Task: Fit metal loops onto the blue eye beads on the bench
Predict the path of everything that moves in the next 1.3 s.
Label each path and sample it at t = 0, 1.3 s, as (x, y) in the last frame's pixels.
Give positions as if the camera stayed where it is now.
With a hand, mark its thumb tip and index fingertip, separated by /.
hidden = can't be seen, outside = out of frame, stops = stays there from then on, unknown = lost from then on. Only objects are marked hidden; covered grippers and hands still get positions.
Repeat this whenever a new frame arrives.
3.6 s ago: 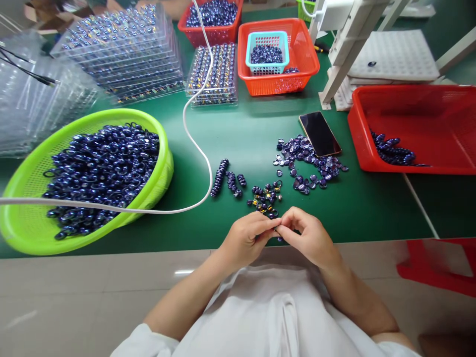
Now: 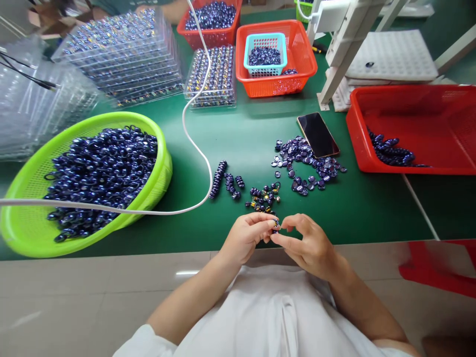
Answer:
right hand: (285, 238)/(272, 238) (288, 228)/(282, 227)

